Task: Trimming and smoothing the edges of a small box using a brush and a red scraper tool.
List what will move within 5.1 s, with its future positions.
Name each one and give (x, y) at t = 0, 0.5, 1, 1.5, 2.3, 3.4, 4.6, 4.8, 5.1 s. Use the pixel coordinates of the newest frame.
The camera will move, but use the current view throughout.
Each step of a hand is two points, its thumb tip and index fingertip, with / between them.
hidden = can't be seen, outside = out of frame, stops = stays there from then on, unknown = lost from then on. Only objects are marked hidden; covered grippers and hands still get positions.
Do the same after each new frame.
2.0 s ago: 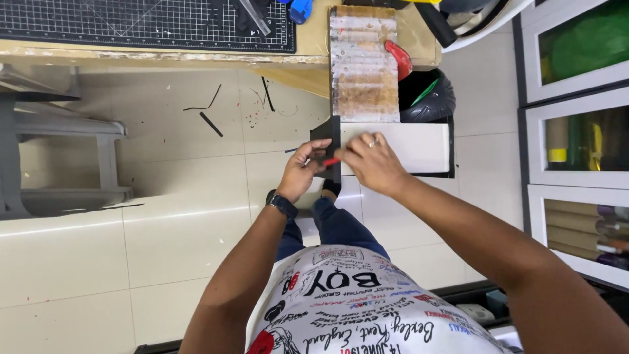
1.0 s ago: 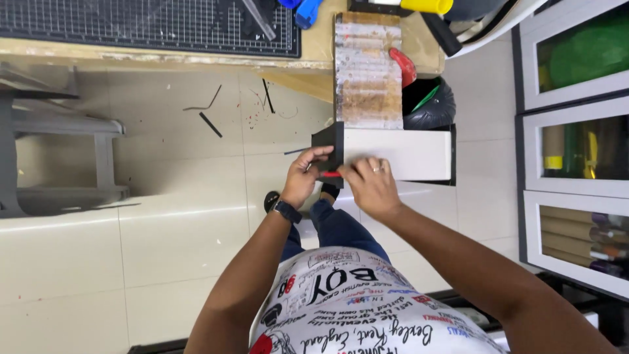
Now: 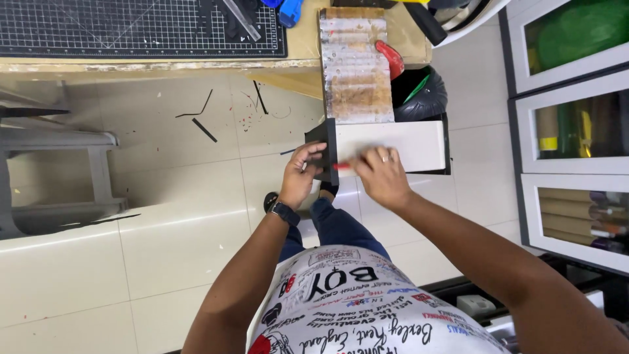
red plastic scraper: (343, 166) (340, 164) (320, 139) (325, 147) (332, 159) (332, 119) (339, 182) stops
left hand: (311, 167)/(325, 144) (311, 168)/(324, 144) (309, 165)/(314, 138) (310, 161)/(314, 140) (314, 152)/(325, 137) (315, 157)/(326, 133) stops
right hand: (356, 164)/(354, 160) (353, 163)/(350, 160) (330, 139)/(324, 133) (321, 131)/(327, 128) (344, 157)/(344, 151) (342, 122)/(341, 117) (348, 172)/(344, 174) stops

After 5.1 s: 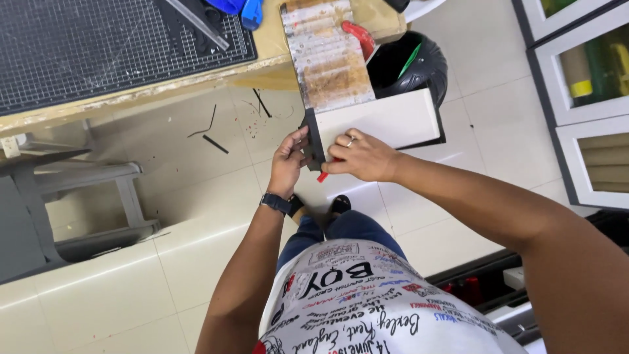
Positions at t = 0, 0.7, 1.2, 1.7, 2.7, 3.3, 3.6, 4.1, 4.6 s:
red plastic scraper: (323, 176) (350, 82) (427, 131) (436, 116) (388, 91) (410, 116) (387, 116) (388, 112) (375, 92)
white box with black paper sides: (371, 127) (376, 131) (351, 139) (322, 143) (325, 140) (322, 144) stops
left hand: (301, 155)/(307, 128) (303, 155)/(308, 131) (352, 167)/(364, 136) (377, 144)/(397, 130) (373, 158)/(389, 109) (376, 156)/(393, 128) (375, 158)/(388, 131) (375, 156)/(384, 131) (374, 156)/(382, 132)
right hand: (329, 165)/(326, 166) (360, 89)/(364, 80) (429, 127)/(419, 115) (430, 116)/(429, 111) (384, 98)/(385, 93) (412, 121)/(411, 109) (399, 115)/(388, 107) (401, 112)/(386, 100) (385, 98)/(372, 84)

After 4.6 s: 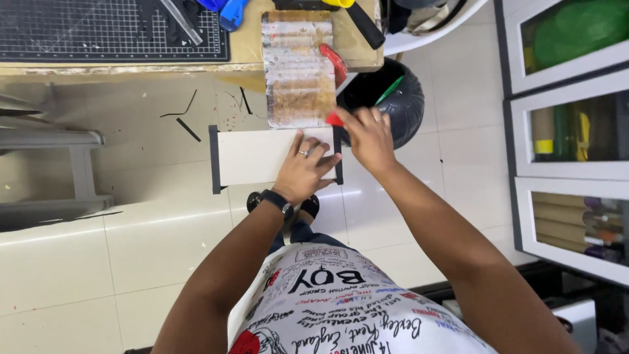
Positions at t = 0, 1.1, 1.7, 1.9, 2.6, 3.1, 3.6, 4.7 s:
red plastic scraper: (335, 119) (330, 172) (341, 159) (326, 118) (336, 131) (339, 133) (333, 121) (339, 134)
left hand: (329, 179)/(339, 157) (328, 181)/(323, 149) (327, 182)/(321, 152) (328, 182)/(321, 153) (328, 183)/(320, 153) (329, 182)/(331, 148) (329, 180)/(335, 146) (328, 182)/(330, 148)
right hand: (345, 126)/(332, 111) (345, 175)/(334, 160) (348, 160)/(343, 151) (335, 124)/(332, 116) (344, 135)/(343, 128) (347, 135)/(342, 129) (341, 124)/(337, 114) (348, 134)/(344, 127)

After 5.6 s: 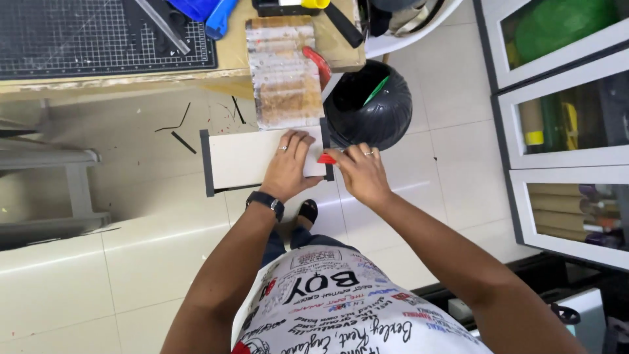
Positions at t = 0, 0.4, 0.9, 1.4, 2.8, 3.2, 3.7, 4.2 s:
red plastic scraper: (326, 158) (330, 178) (335, 167) (341, 157) (335, 181) (338, 179) (330, 143) (320, 86)
left hand: (320, 180)/(315, 141) (319, 180)/(315, 142) (319, 180)/(315, 142) (318, 180)/(315, 142) (319, 180)/(314, 144) (319, 180)/(314, 144) (318, 180)/(313, 145) (280, 189)/(278, 123)
right hand: (338, 169)/(327, 157) (342, 176)/(329, 166) (344, 171)/(334, 160) (350, 170)/(343, 159) (346, 177)/(334, 172) (348, 174)/(337, 169) (339, 148)/(332, 140) (325, 95)/(319, 72)

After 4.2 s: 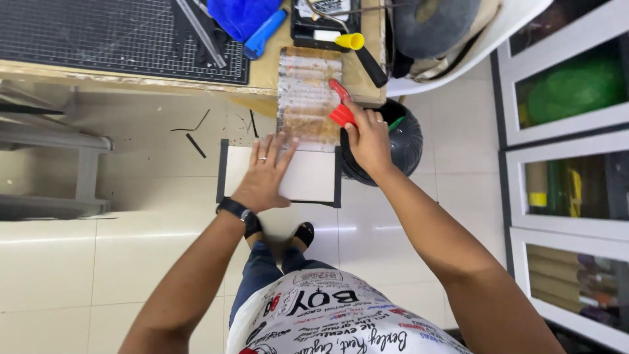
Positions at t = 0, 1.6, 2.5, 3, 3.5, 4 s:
red plastic scraper: (342, 116) (148, 117) hidden hidden hidden hidden
white box with black paper sides: (280, 174) outside outside outside outside outside
left hand: (288, 206)/(297, 144) outside outside outside outside outside
right hand: (345, 125)/(344, 103) (168, 98)/(168, 95) outside outside outside outside

